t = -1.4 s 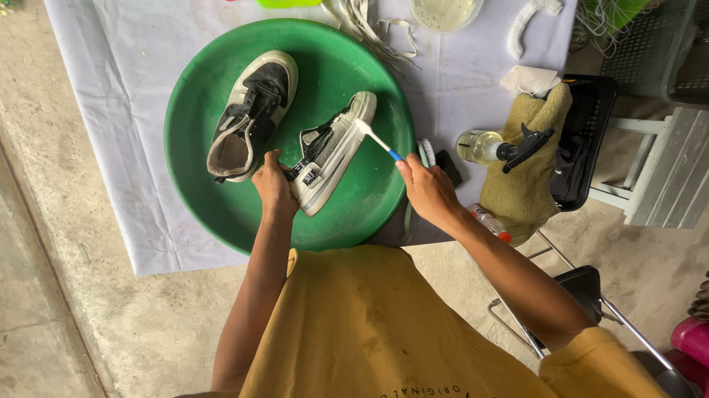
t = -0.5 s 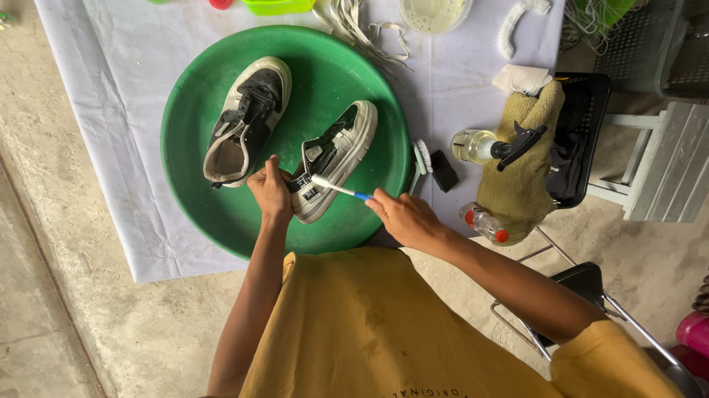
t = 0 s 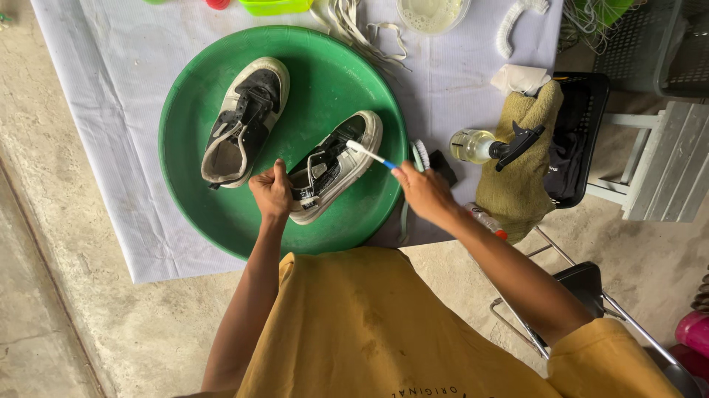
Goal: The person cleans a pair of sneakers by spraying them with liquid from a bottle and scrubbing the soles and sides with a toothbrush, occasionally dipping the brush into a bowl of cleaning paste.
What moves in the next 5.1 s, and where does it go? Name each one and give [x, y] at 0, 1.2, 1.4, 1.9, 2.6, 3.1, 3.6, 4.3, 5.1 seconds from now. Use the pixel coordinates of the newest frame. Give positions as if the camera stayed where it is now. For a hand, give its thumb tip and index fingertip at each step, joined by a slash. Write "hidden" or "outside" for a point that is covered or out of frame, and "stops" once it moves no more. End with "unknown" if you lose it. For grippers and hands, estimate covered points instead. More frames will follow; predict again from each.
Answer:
blue and white toothbrush: [380, 159] [393, 184] [371, 202] [342, 193] [372, 166] [371, 181] [398, 156] [398, 160] [377, 192]
left hand: [278, 159]/[289, 186] [326, 192]/[325, 191] [307, 178]/[304, 187] [306, 179]/[307, 189] [305, 177]/[313, 173] [321, 171]/[312, 168] [326, 175]/[318, 173] [327, 176]/[320, 174] [322, 162]/[315, 161]
right hand: [391, 174]/[403, 182] [399, 198]/[399, 207] [382, 208]/[388, 217] [359, 199]/[366, 212] [377, 181]/[385, 194] [384, 186]/[392, 194] [400, 175]/[407, 187] [403, 176]/[410, 188] [392, 195]/[401, 204]

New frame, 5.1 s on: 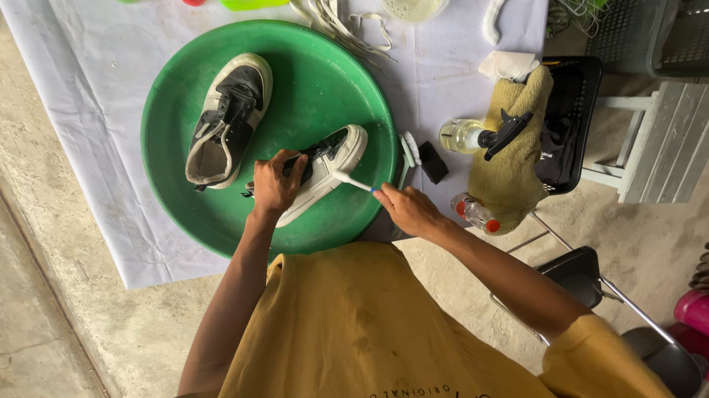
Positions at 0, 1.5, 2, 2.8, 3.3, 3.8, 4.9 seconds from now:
blue and white toothbrush: [366, 187] [428, 23] [428, 21] [372, 158] [358, 178] [371, 156] [357, 180]
right hand: [381, 190]/[391, 198] [431, 54]/[432, 29] [429, 51]/[432, 44] [386, 170]/[399, 200] [369, 185]/[394, 211] [381, 165]/[399, 195] [370, 189]/[391, 214]

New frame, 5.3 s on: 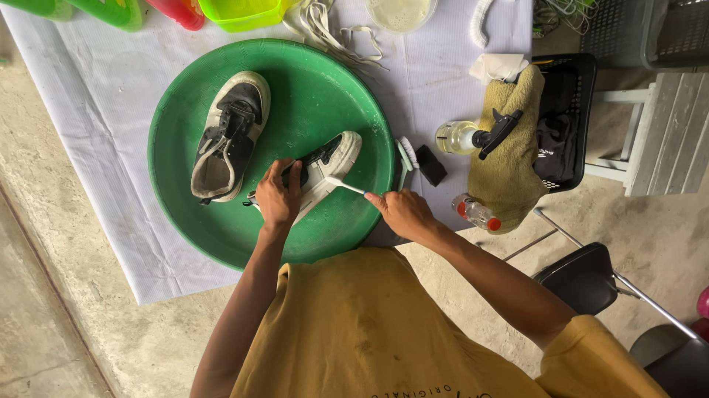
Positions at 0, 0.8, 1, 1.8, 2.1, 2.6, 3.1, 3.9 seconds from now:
blue and white toothbrush: [359, 191] [362, 187] [367, 176] [352, 190] [381, 157] [361, 188] [349, 201] [362, 178]
right hand: [371, 197]/[394, 216] [373, 191]/[393, 213] [378, 183]/[394, 209] [363, 196]/[386, 218] [391, 169]/[394, 185] [371, 197]/[379, 213] [361, 210]/[376, 223] [370, 192]/[376, 209]

